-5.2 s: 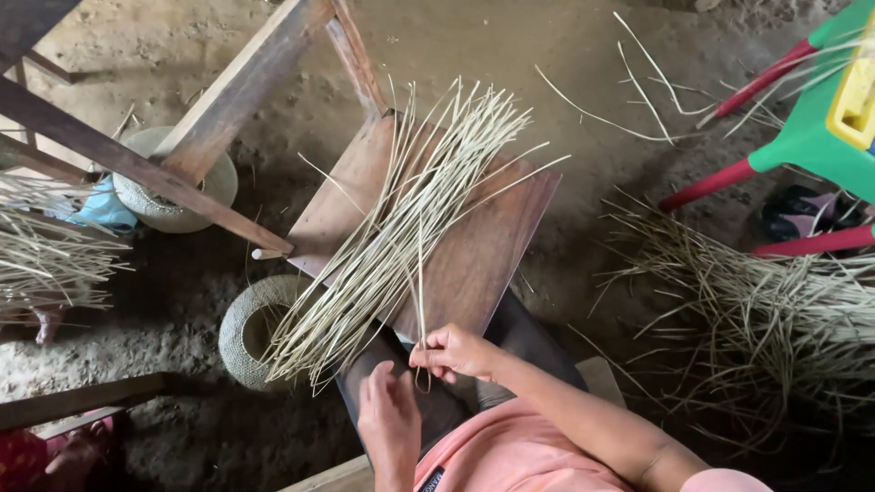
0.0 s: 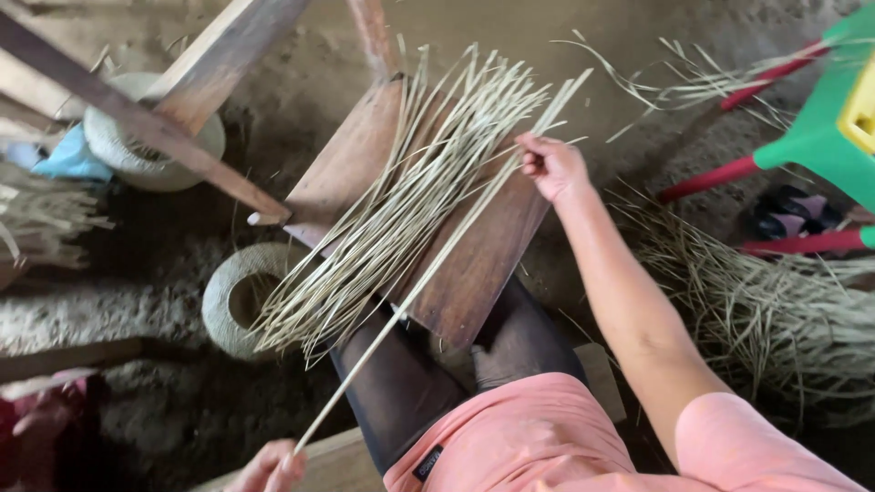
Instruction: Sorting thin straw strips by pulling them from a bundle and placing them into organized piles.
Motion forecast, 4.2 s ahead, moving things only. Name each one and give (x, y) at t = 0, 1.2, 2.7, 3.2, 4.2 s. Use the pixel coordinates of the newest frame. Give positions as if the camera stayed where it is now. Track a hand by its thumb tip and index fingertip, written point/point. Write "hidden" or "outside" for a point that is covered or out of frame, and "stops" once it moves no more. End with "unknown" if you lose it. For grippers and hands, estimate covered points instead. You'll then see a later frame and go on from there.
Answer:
thin pale straw strip: hidden hidden outside (58, 242) (93, 264)
left hand: (286, 459)/(302, 470) (289, 355)/(291, 341) (88, 241)/(83, 241) (367, 244)/(366, 246) (325, 262)/(328, 265)
right hand: (523, 140)/(519, 140) (497, 146)/(496, 137) (435, 203)/(433, 200) (386, 252)/(383, 243) (565, 170)/(591, 154)

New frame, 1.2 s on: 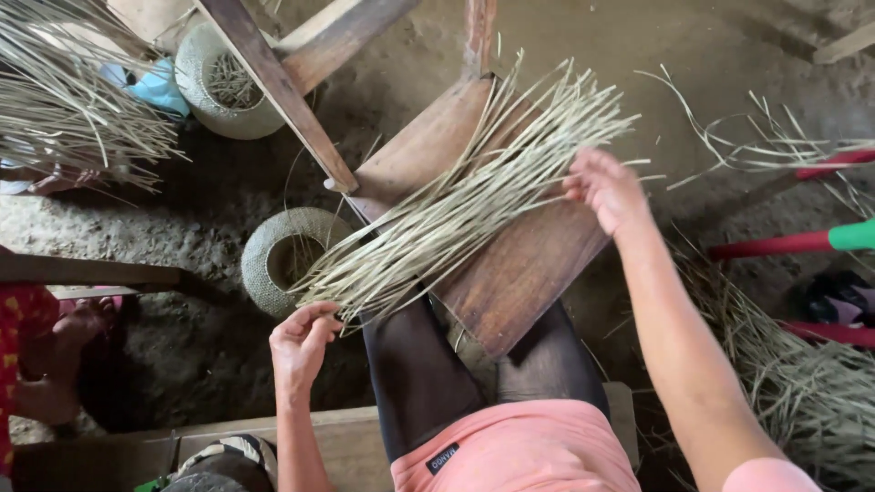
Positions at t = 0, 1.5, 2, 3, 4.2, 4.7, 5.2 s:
thin pale straw strip: hidden outside (156, 165) (195, 193) (495, 250) (517, 261) (549, 284)
left hand: (332, 321)/(336, 309) (172, 169)/(167, 168) (435, 233)/(433, 235) (395, 241)/(398, 245) (553, 395)/(573, 400) unknown
right hand: (579, 166)/(580, 156) (500, 208)/(498, 204) (447, 245)/(446, 235) (644, 205)/(676, 196) (495, 290)/(489, 296) (507, 254)/(501, 257) (522, 235)/(513, 237)

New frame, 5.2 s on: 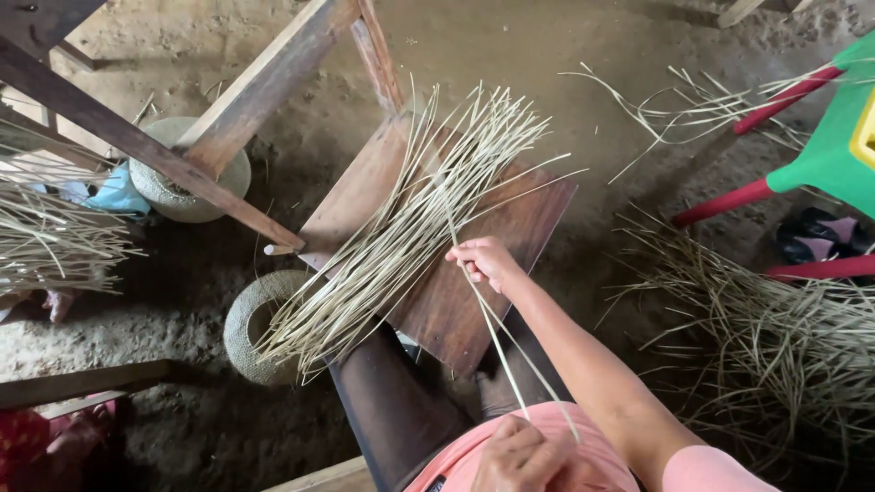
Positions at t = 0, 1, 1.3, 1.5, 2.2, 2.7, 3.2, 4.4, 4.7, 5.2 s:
thin pale straw strip: (479, 298) (478, 307) (474, 295) (477, 264) hidden hidden hidden hidden hidden hidden
left hand: (560, 464)/(553, 459) outside/(609, 470) unknown
right hand: (455, 255)/(448, 259) (446, 259)/(441, 265) (454, 232)/(451, 234) (489, 173)/(486, 168) (471, 197)/(470, 216) (467, 208)/(465, 213) (479, 212)/(480, 215) (482, 220)/(481, 220) (485, 222)/(483, 223) (448, 252)/(443, 248)

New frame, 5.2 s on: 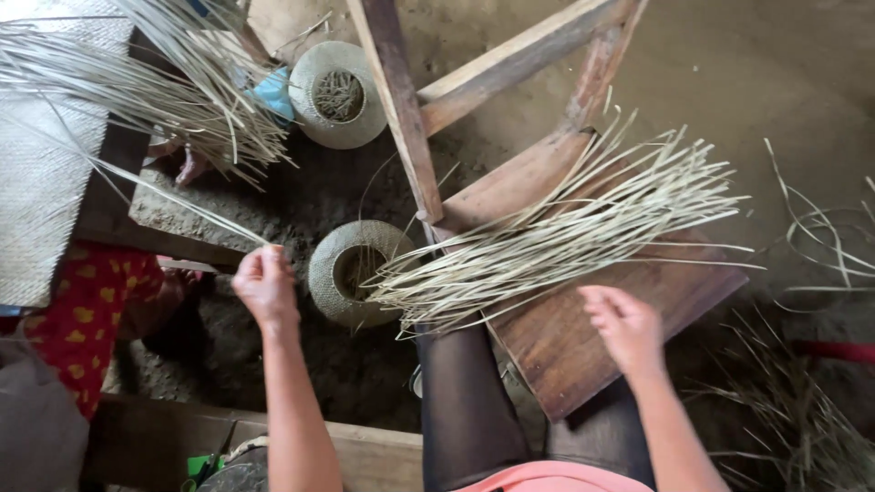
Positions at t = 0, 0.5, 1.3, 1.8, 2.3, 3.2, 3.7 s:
thin pale straw strip: (153, 186) (303, 242) (406, 271) (442, 309) (441, 226) (599, 309) (737, 408)
thin pale straw strip: (153, 190) (314, 246) (414, 280) (344, 262) (393, 272) stops
left hand: (278, 247)/(283, 249) (511, 349)/(524, 363) (630, 403)/(638, 389) (482, 316)/(486, 313) (564, 345)/(558, 339) outside outside
right hand: (593, 296)/(587, 289) (509, 329)/(497, 333) (638, 397)/(639, 416) outside (681, 352)/(634, 347) (579, 323)/(574, 337) (713, 353)/(718, 344)

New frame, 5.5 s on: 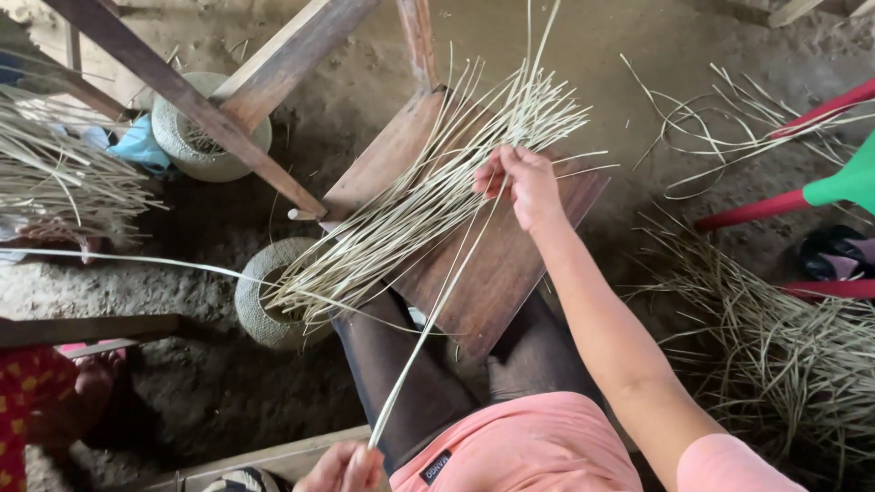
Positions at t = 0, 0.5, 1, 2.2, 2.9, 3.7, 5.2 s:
thin pale straw strip: (219, 269) (219, 269) (211, 285) (258, 302) (207, 298) (540, 266) (513, 264)
left hand: (370, 449)/(385, 460) (327, 337)/(328, 329) (350, 298)/(347, 297) (383, 315)/(387, 318) (297, 301)/(291, 327) (511, 400)/(510, 403) (548, 450)/(544, 445)
right hand: (507, 147)/(496, 159) (443, 224)/(446, 248) (415, 330)/(427, 334) (471, 279)/(465, 280) (567, 214)/(557, 220) (512, 193)/(515, 227) (483, 225)/(484, 242)

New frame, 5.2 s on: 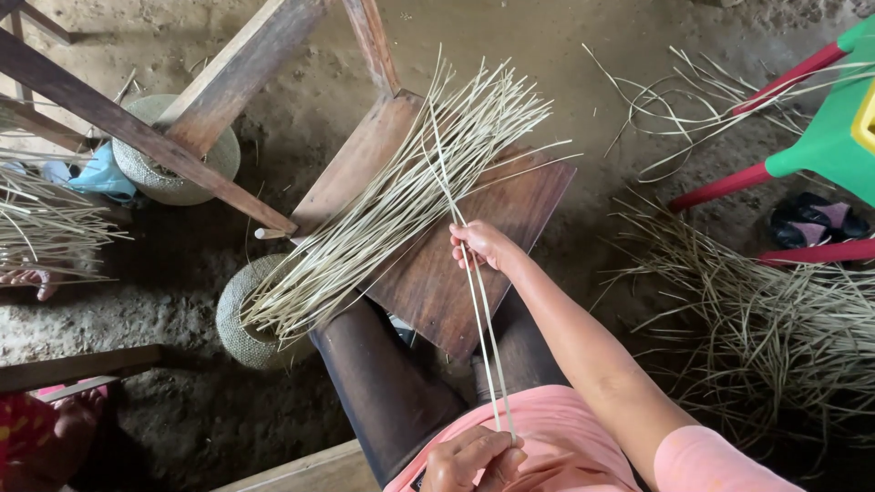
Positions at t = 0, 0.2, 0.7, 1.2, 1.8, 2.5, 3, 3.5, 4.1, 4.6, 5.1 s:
thin pale straw strip: (469, 267) (470, 270) (435, 251) hidden hidden hidden hidden hidden hidden hidden hidden
thin pale straw strip: hidden hidden hidden hidden hidden outside (90, 247) (174, 273) (134, 355) (460, 247) (473, 261)
left hand: (521, 449)/(517, 443) (514, 451)/(512, 452) (324, 439)/(332, 439) (246, 341)/(241, 335) (77, 286)/(76, 277) (57, 293)/(50, 290) (306, 305)/(317, 303) (283, 345)/(299, 318) (300, 313)/(318, 311) (431, 328)/(436, 332) (460, 360)/(464, 371)
right hand: (452, 227)/(453, 244) (452, 225)/(453, 243) (462, 154)/(454, 183) (432, 192)/(431, 206) (455, 215)/(452, 213) (444, 212)/(442, 205) (360, 310)/(354, 284) (530, 206)/(538, 203) (481, 247)/(456, 233) (432, 308)/(425, 318) (466, 293)/(463, 316)

